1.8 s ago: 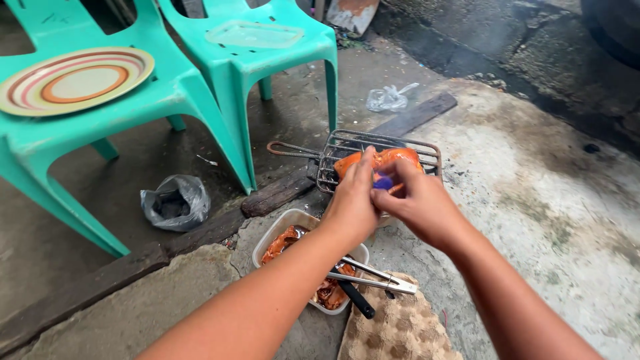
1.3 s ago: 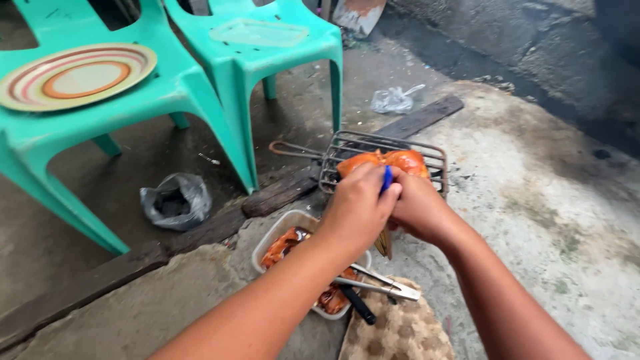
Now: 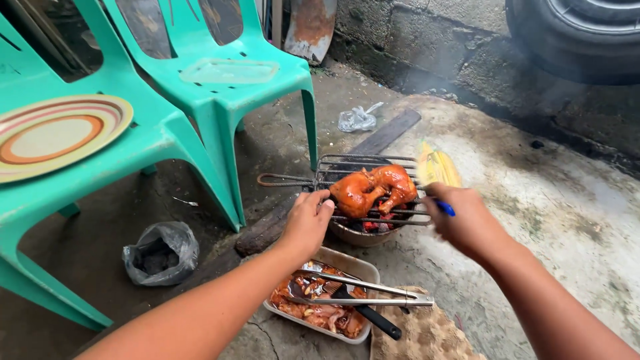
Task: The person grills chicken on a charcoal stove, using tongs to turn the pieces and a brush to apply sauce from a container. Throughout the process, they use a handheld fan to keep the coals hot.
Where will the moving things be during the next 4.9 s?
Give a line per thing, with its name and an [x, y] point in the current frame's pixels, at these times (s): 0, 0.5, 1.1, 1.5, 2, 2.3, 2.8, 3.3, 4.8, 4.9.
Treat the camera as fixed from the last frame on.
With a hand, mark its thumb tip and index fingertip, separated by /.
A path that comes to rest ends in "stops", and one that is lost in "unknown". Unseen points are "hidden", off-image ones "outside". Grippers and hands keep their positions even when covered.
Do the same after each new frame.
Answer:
cartoon hand fan with blue handle: [436, 175] [426, 203] [426, 197] [440, 186] [420, 200] [421, 200] [368, 232] [431, 186] [434, 183] [370, 233]
left hand: [329, 202]/[326, 193] [333, 204]/[330, 196] [339, 198]/[330, 184] [333, 194]/[326, 182] [330, 193]/[325, 182] [331, 192]/[326, 182] [332, 193]/[328, 183] [333, 193]/[329, 184] [345, 198]/[340, 185] [348, 199]/[344, 186]
right hand: [425, 195]/[431, 197] [431, 208]/[430, 212] [434, 198]/[434, 195] [426, 210]/[425, 211] [423, 206]/[420, 205] [425, 203]/[423, 201] [410, 216]/[401, 213] [428, 204]/[434, 208] [430, 205]/[435, 205] [411, 220]/[407, 221]

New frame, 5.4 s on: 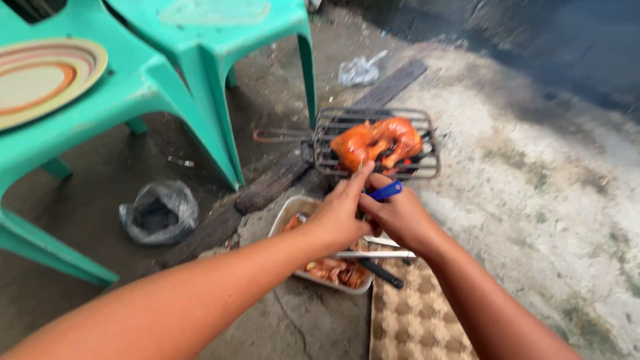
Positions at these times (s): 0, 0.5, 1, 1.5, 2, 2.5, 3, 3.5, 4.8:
cartoon hand fan with blue handle: [372, 205] [334, 247] [336, 184] [333, 173] [341, 170] [339, 172] [337, 171] [338, 170] [324, 169]
metal tongs: [362, 248] [366, 243] [414, 203] [470, 183] [462, 180] [456, 177] [461, 164] [451, 204] [411, 192]
glazed chicken leg quarter: [399, 138] [399, 138] [399, 138] [399, 138] [399, 138] [397, 130] [399, 123] [401, 131] [406, 146]
left hand: [374, 229]/[369, 162] [335, 222]/[337, 200] [320, 157]/[314, 141] [328, 154]/[316, 146] [338, 151]/[326, 145] [336, 154]/[325, 148] [334, 153]/[323, 147] [335, 152]/[324, 146] [324, 152]/[312, 144]
right hand: [362, 195]/[365, 197] [376, 270]/[376, 234] [430, 227]/[432, 208] [482, 209]/[492, 180] [472, 210]/[490, 179] [462, 203]/[483, 192] [470, 191]/[486, 198] [452, 207]/[443, 222] [412, 217]/[438, 188]

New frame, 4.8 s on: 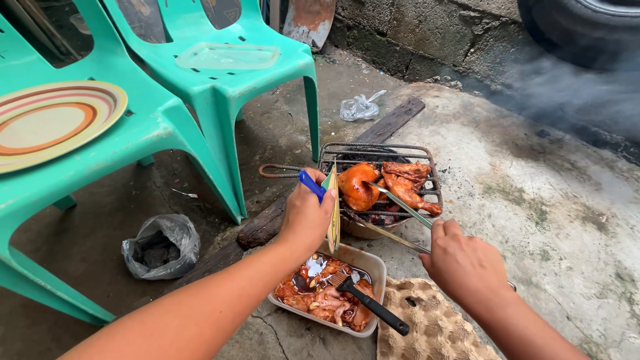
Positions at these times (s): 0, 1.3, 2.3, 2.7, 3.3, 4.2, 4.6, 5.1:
cartoon hand fan with blue handle: [332, 207] [331, 210] [335, 208] [333, 210] [330, 218] [332, 241] [322, 237] [319, 218]
metal tongs: [418, 232] [435, 220] [436, 250] [448, 260] [381, 304] [414, 287] stops
black basting brush: [369, 302] [369, 302] [369, 302] [369, 302] [369, 302] [369, 302] [346, 284] [329, 262]
glazed chicken leg quarter: [359, 186] [389, 171] [369, 179] stops
left hand: [332, 191]/[320, 182] [331, 192]/[319, 184] [335, 193]/[324, 185] [331, 195]/[322, 186] [327, 201]/[318, 194] [333, 223]/[326, 213] [324, 223]/[315, 214] [318, 216]/[311, 206]
right hand: [419, 257]/[444, 228] [433, 236]/[445, 251] [439, 254]/[448, 280] [455, 265]/[470, 288] [419, 337]/[400, 293] [408, 353]/[382, 314] [350, 299]/[348, 284] [328, 273]/[330, 264]

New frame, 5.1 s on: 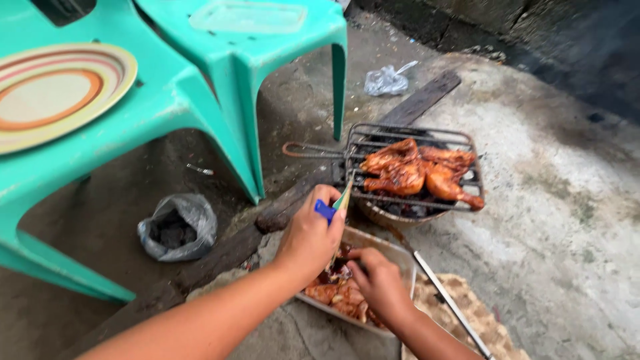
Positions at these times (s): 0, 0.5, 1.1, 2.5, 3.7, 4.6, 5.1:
cartoon hand fan with blue handle: [342, 212] [380, 179] [410, 175] [332, 221] [437, 153] [432, 154] [435, 176]
black basting brush: [352, 262] [476, 151] [480, 129] [377, 234] [508, 154] [535, 172] [519, 178]
left hand: [341, 209]/[333, 198] [372, 158]/[362, 149] [399, 164]/[387, 158] [334, 221]/[328, 212] [432, 158]/[424, 146] [429, 160]/[421, 148] [428, 171]/[421, 161]
right hand: [347, 267]/[349, 258] [497, 143]/[494, 147] [478, 128]/[476, 132] [388, 222]/[392, 227] [531, 154]/[531, 156] [566, 178]/[568, 182] [542, 181]/[545, 185]

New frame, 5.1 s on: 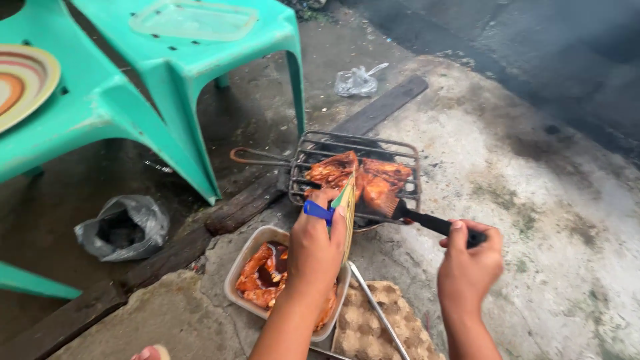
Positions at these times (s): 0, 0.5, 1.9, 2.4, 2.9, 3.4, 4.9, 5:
cartoon hand fan with blue handle: [346, 212] [275, 239] [317, 201] [314, 200] [346, 194] [324, 204] [286, 209] [289, 210]
black basting brush: [425, 220] [318, 274] [374, 185] [417, 186] [421, 182] [424, 213] [381, 177] [371, 165]
left hand: [339, 207]/[335, 196] [265, 229]/[259, 219] [306, 200]/[303, 186] [306, 197]/[303, 183] [336, 193]/[334, 178] [314, 200]/[313, 189] [275, 212]/[271, 200] [277, 210]/[275, 198]
right hand: [458, 220]/[461, 223] [334, 267]/[340, 270] [393, 180]/[398, 181] [438, 181]/[449, 185] [456, 178]/[465, 183] [453, 210]/[466, 215] [403, 174]/[412, 175] [390, 160]/[401, 160]

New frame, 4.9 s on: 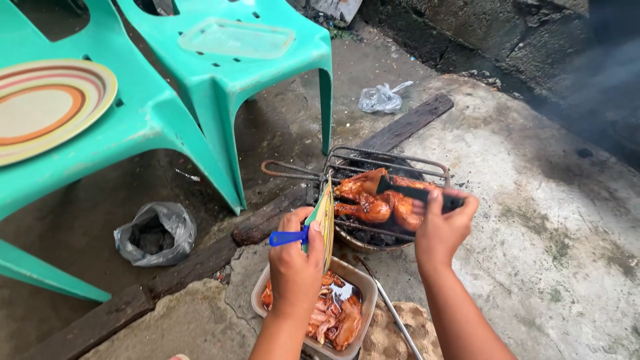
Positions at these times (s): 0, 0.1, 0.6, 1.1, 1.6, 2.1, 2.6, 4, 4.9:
cartoon hand fan with blue handle: [325, 222] [327, 223] [332, 220] [383, 215] [393, 213] [325, 254] [340, 251] [381, 209] [354, 224]
black basting brush: [412, 193] [402, 181] [399, 184] [461, 220] [477, 206] [376, 299] [376, 291] [498, 238] [364, 299]
left hand: [314, 224]/[311, 213] [316, 223]/[314, 210] [321, 220]/[318, 209] [374, 220]/[372, 206] [382, 215]/[380, 202] [316, 254]/[311, 241] [333, 256]/[332, 244] [371, 213]/[371, 202] [345, 227]/[345, 217]
right hand: [434, 191]/[443, 192] [422, 177]/[433, 177] [417, 178]/[430, 177] [504, 225]/[522, 232] [506, 209]/[519, 210] [394, 293]/[404, 294] [394, 287]/[404, 285] [531, 242]/[555, 249] [385, 299]/[394, 304]

